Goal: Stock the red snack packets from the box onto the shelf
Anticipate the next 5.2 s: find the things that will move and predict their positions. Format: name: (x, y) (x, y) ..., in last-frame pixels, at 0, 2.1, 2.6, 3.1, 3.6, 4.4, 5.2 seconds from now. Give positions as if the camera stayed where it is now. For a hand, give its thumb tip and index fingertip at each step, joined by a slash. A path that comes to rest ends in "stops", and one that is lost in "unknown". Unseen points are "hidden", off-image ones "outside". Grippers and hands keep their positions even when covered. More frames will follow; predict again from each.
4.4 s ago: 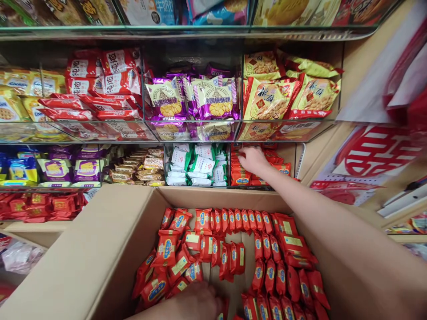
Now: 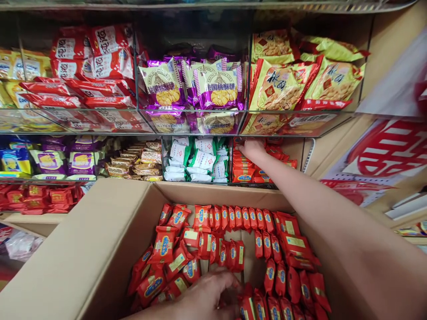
red snack packet: (240, 255) (240, 255) (232, 264) (235, 259) (232, 249) (234, 246) (285, 156)
right hand: (237, 146)/(238, 141) (238, 154)/(234, 150) (235, 290)/(222, 265) (247, 268)/(239, 251) (236, 244)/(230, 243) (242, 234)/(240, 235) (289, 165)/(289, 154)

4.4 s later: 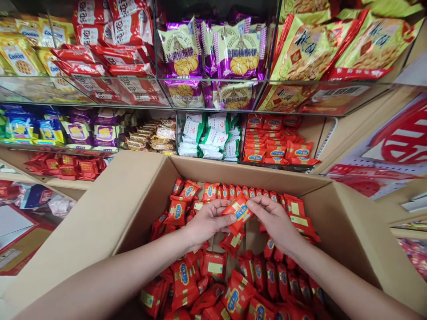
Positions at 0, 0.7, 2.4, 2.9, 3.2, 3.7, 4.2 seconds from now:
red snack packet: (239, 212) (299, 135) (294, 134) (300, 148) stops
red snack packet: (261, 217) (261, 217) (261, 217) (260, 215) (260, 217) (238, 210) (239, 214)
left hand: (241, 219)/(235, 207) (239, 214)/(233, 207) (228, 269)/(235, 269) (226, 272)/(237, 269) (229, 263)/(237, 256) (238, 213)/(234, 205) (242, 221)/(235, 213)
right hand: (248, 202)/(245, 205) (302, 143)/(304, 131) (292, 134)/(290, 132) (261, 238)/(253, 232) (257, 228)/(256, 230) (259, 221)/(250, 218) (247, 224)/(246, 212)

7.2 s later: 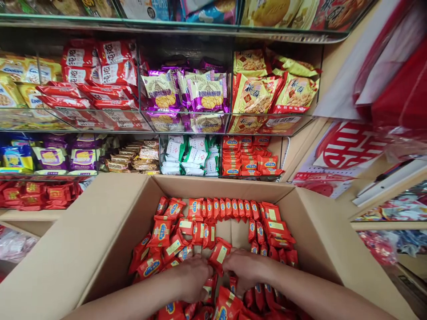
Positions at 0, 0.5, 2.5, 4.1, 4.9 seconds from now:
red snack packet: (234, 281) (224, 234) (263, 150) (268, 162) (268, 162)
left hand: (206, 301)/(213, 280) (225, 235)/(220, 224) (224, 245)/(219, 237) (227, 271)/(223, 267) (223, 273)/(225, 268)
right hand: (233, 292)/(233, 283) (230, 216)/(234, 223) (257, 145)/(258, 143) unknown

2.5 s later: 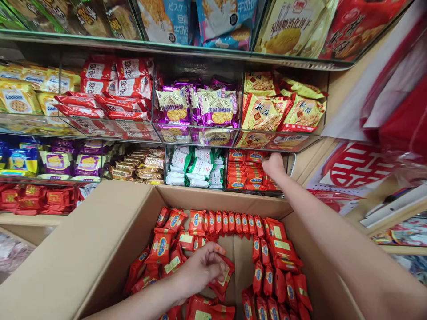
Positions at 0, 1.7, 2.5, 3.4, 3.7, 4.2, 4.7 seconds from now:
red snack packet: (269, 164) (276, 178) stops
red snack packet: (256, 248) hidden (252, 248) (230, 263) (230, 252) (234, 252) (224, 247)
left hand: (230, 266)/(223, 256) (231, 297)/(227, 291) (227, 299)/(228, 293) (234, 263)/(229, 248) (230, 250)/(224, 239) (227, 248)/(227, 246) (226, 251)/(214, 219)

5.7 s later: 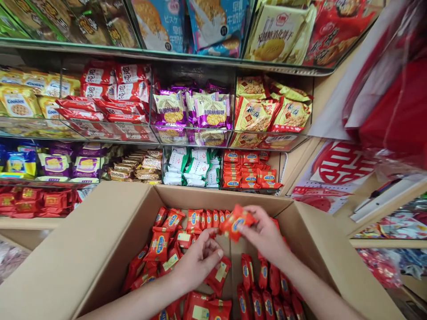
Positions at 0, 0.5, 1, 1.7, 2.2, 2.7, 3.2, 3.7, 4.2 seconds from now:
red snack packet: (237, 223) (272, 160) (266, 160) (275, 158) (261, 158) (263, 157) (265, 155) stops
left hand: (224, 253)/(220, 234) (225, 282)/(227, 269) (221, 297)/(229, 289) (246, 171)/(255, 160) (248, 156)/(250, 149) (258, 156)/(256, 150) (261, 154)/(264, 147) (264, 155)/(264, 146) (259, 154)/(261, 144)
right hand: (241, 223)/(244, 209) (273, 164)/(278, 160) (272, 162)/(272, 161) (272, 158)/(272, 156) (267, 158)/(263, 160) (270, 177)/(265, 177) (275, 191)/(268, 190) (273, 194)/(267, 194) (273, 195)/(267, 194)

